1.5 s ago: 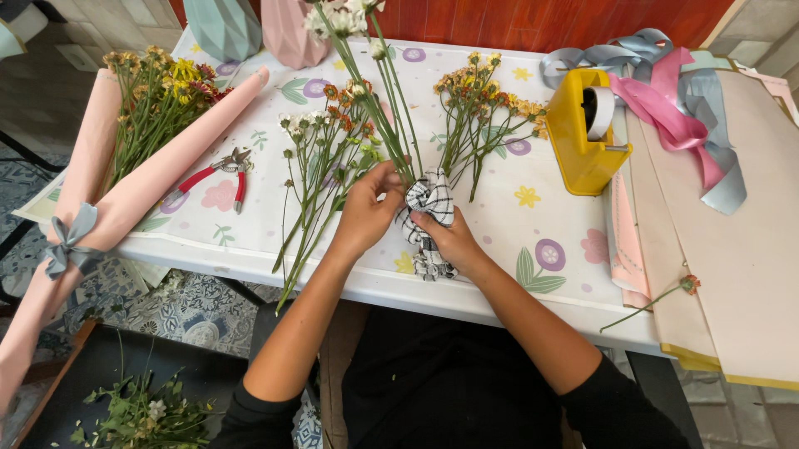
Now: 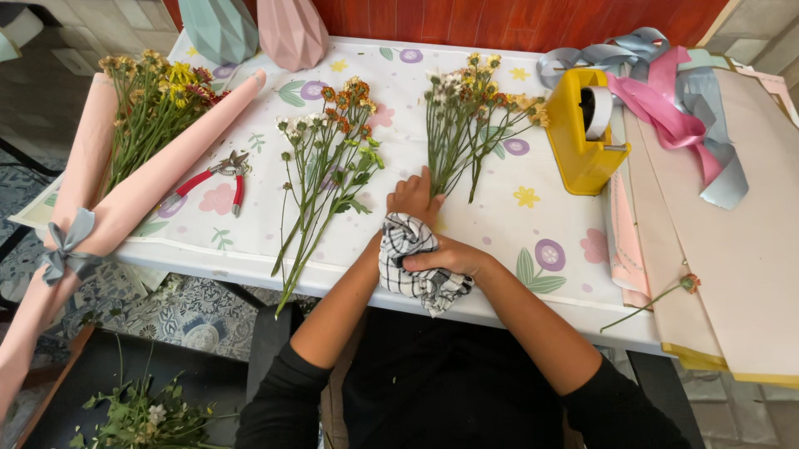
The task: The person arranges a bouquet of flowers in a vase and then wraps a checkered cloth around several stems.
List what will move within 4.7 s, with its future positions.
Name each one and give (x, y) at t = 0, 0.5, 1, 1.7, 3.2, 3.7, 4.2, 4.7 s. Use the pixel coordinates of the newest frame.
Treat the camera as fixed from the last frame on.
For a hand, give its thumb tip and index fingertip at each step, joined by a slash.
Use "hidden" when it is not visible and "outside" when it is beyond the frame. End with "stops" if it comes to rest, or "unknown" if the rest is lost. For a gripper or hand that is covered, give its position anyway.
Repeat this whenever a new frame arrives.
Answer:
black-and-white checkered cloth: (418, 264) (440, 220) (445, 217) (443, 218) (433, 224) (429, 231) (422, 242) (436, 224)
white daisy stem: (305, 187) (305, 187) (305, 187) (310, 183) (395, 136) (385, 133) (431, 144) (416, 155)
left hand: (436, 193)/(419, 168) (323, 212)/(308, 204) (297, 209)/(297, 204) (312, 228)/(304, 226) (414, 194)/(420, 177) (418, 187)/(420, 177) (446, 167)/(434, 171) (335, 200)/(315, 192)
right hand: (407, 267)/(389, 245) (437, 214)/(422, 206) (444, 202)/(430, 204) (444, 202)/(427, 205) (424, 213)/(419, 201) (415, 215)/(411, 204) (406, 243)/(398, 226) (432, 217)/(428, 199)

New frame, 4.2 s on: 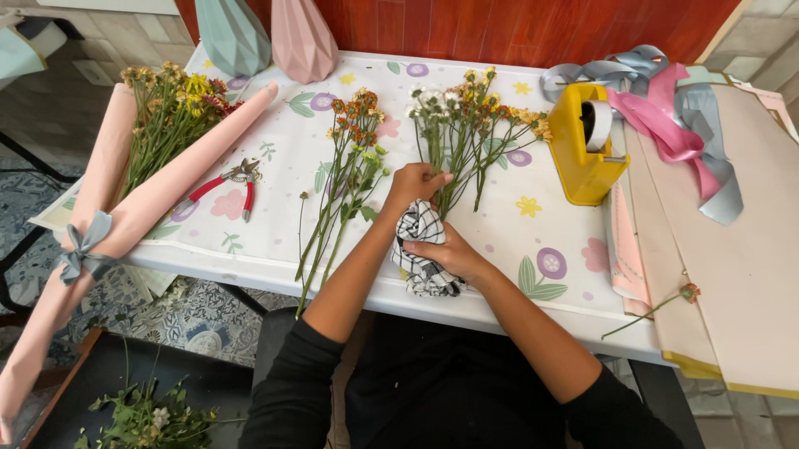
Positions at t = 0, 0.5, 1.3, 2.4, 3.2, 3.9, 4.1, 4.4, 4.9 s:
black-and-white checkered cloth: (424, 247) (438, 230) (447, 223) (467, 215) (458, 219) (426, 245) (426, 240) (424, 246) (425, 248)
white daisy stem: (434, 152) (420, 162) stops
leafy green flower stem: (343, 218) (343, 218) (343, 218) (341, 218) (342, 172) (371, 134) (387, 127) (380, 130) (394, 111)
left hand: (448, 175)/(437, 178) (340, 205)/(321, 197) (346, 193)/(340, 173) (338, 230)/(325, 226) (343, 200)/(345, 201) (377, 162)/(393, 158) (413, 191)/(416, 183) (397, 182)/(402, 165) (408, 179)/(414, 167)
right hand: (408, 247)/(401, 231) (434, 223)/(431, 205) (441, 207)/(447, 184) (469, 201)/(472, 182) (459, 205)/(457, 185) (417, 240)/(407, 221) (419, 240)/(409, 223) (417, 240)/(405, 223) (409, 238)/(403, 225)

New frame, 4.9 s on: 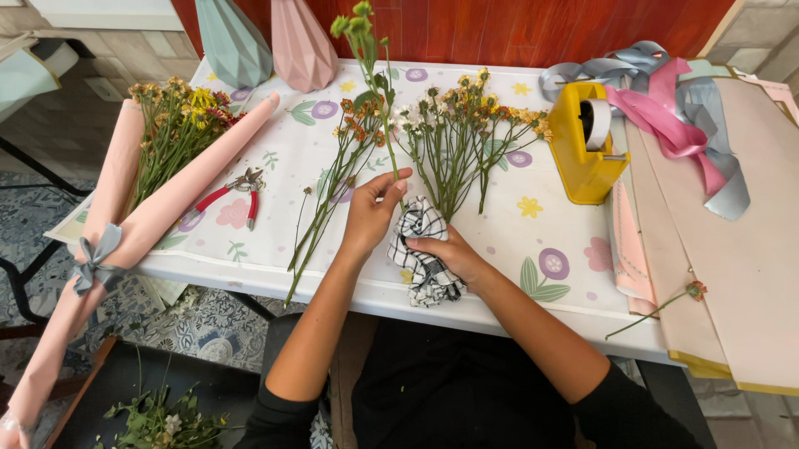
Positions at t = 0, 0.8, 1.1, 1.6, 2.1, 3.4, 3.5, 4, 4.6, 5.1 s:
black-and-white checkered cloth: (424, 252) (431, 289) (429, 277) (413, 248) (431, 235) (425, 245) (419, 253) (455, 223) (422, 242) (438, 245)
leafy green flower stem: (383, 118) (419, 151) stops
orange flower stems: (335, 177) (330, 179) (307, 156) (307, 120) (349, 132) (391, 116) (403, 131) (416, 162) stops
pale yellow flower stem: (326, 210) (326, 210) (326, 210) (326, 210) (326, 210) (326, 210) (326, 210) (324, 182) (384, 118) (422, 128)
left hand: (406, 184)/(411, 172) (316, 221)/(308, 217) (291, 181)/(296, 188) (325, 158)/(321, 136) (383, 187)/(378, 159) (420, 189)/(436, 190) (416, 188)/(435, 197) (353, 189)/(357, 182) (393, 182)/(397, 174) (432, 198)/(433, 188)
right hand: (408, 242)/(402, 229) (438, 271)/(426, 257) (430, 267)/(430, 244) (416, 236)/(413, 222) (425, 239)/(418, 222) (406, 236)/(405, 242) (395, 245)/(401, 255) (444, 200)/(448, 202) (423, 221)/(422, 207) (423, 233)/(420, 212)

